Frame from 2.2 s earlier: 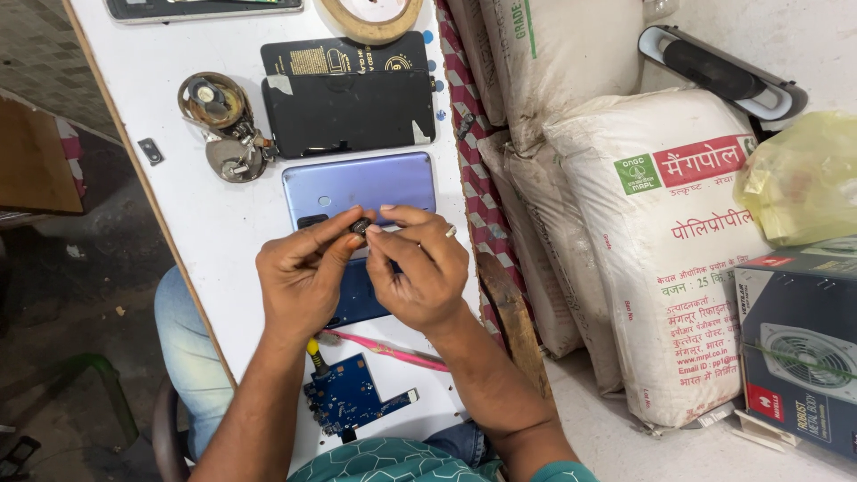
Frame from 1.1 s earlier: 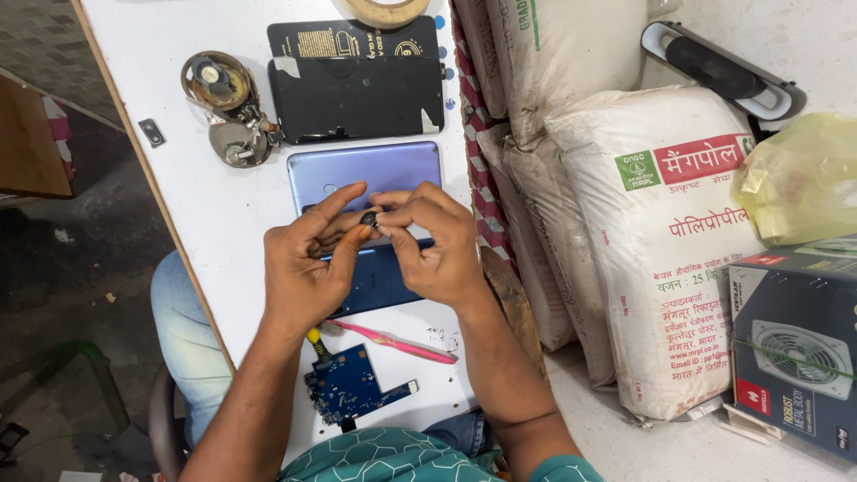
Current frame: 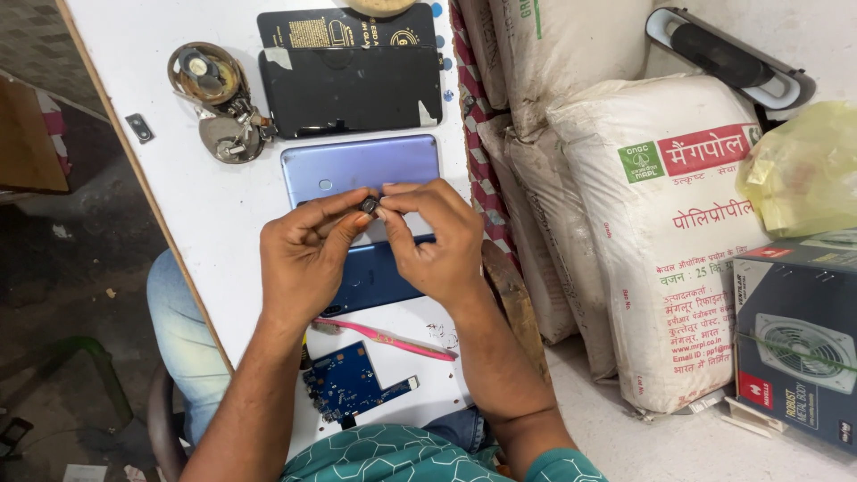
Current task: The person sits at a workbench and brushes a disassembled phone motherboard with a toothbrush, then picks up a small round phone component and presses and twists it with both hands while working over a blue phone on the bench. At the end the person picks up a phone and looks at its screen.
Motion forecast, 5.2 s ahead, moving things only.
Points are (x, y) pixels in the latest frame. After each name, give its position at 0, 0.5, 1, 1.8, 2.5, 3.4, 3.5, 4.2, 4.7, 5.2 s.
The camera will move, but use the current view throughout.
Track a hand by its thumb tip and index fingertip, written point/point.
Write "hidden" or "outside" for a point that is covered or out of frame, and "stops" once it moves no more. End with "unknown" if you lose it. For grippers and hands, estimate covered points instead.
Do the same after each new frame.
left hand: (363, 217)/(365, 192) (358, 210)/(362, 190) (358, 212)/(363, 192) (354, 210)/(356, 181) (359, 215)/(359, 181) (368, 221)/(371, 186) (367, 219)/(371, 186) (366, 219)/(368, 185) (361, 204)/(365, 178) (358, 198)/(367, 180)

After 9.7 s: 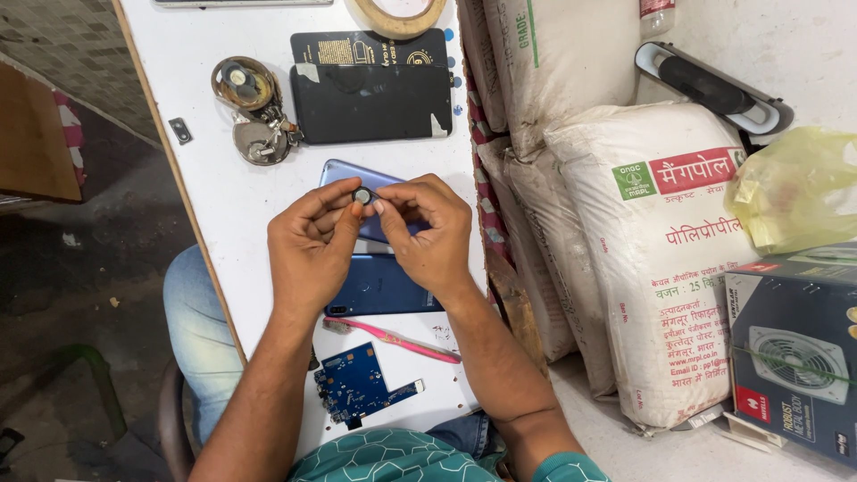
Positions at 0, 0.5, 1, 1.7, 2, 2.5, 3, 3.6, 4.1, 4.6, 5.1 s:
small round phone component: (363, 195) (365, 195) (366, 195) (363, 193) (361, 194) (364, 197) (368, 198) (363, 193) (377, 213) stops
left hand: (359, 207)/(356, 182) (361, 205)/(358, 182) (362, 206)/(363, 184) (357, 206)/(360, 186) (357, 205)/(360, 185) (359, 203)/(365, 185) (359, 207)/(367, 183) (363, 211)/(361, 179) (383, 225)/(378, 202) stops
right hand: (381, 203)/(380, 191) (377, 202)/(379, 191) (379, 201)/(376, 195) (378, 200)/(377, 198) (376, 198)/(376, 197) (377, 196)/(375, 199) (383, 200)/(381, 192) (398, 189)/(401, 176) (386, 109)/(394, 106) unknown

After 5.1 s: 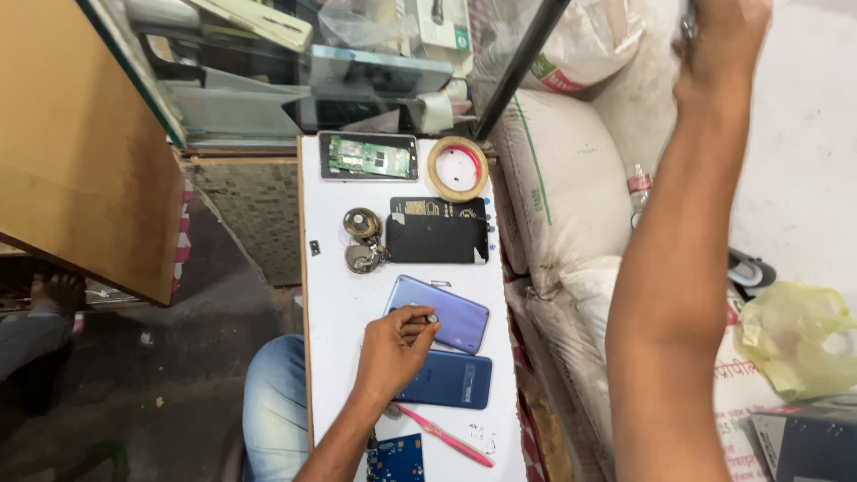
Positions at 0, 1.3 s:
black smartphone with shiny edges: (688, 27) (665, 328)
right hand: outside (690, 313)/(664, 301)

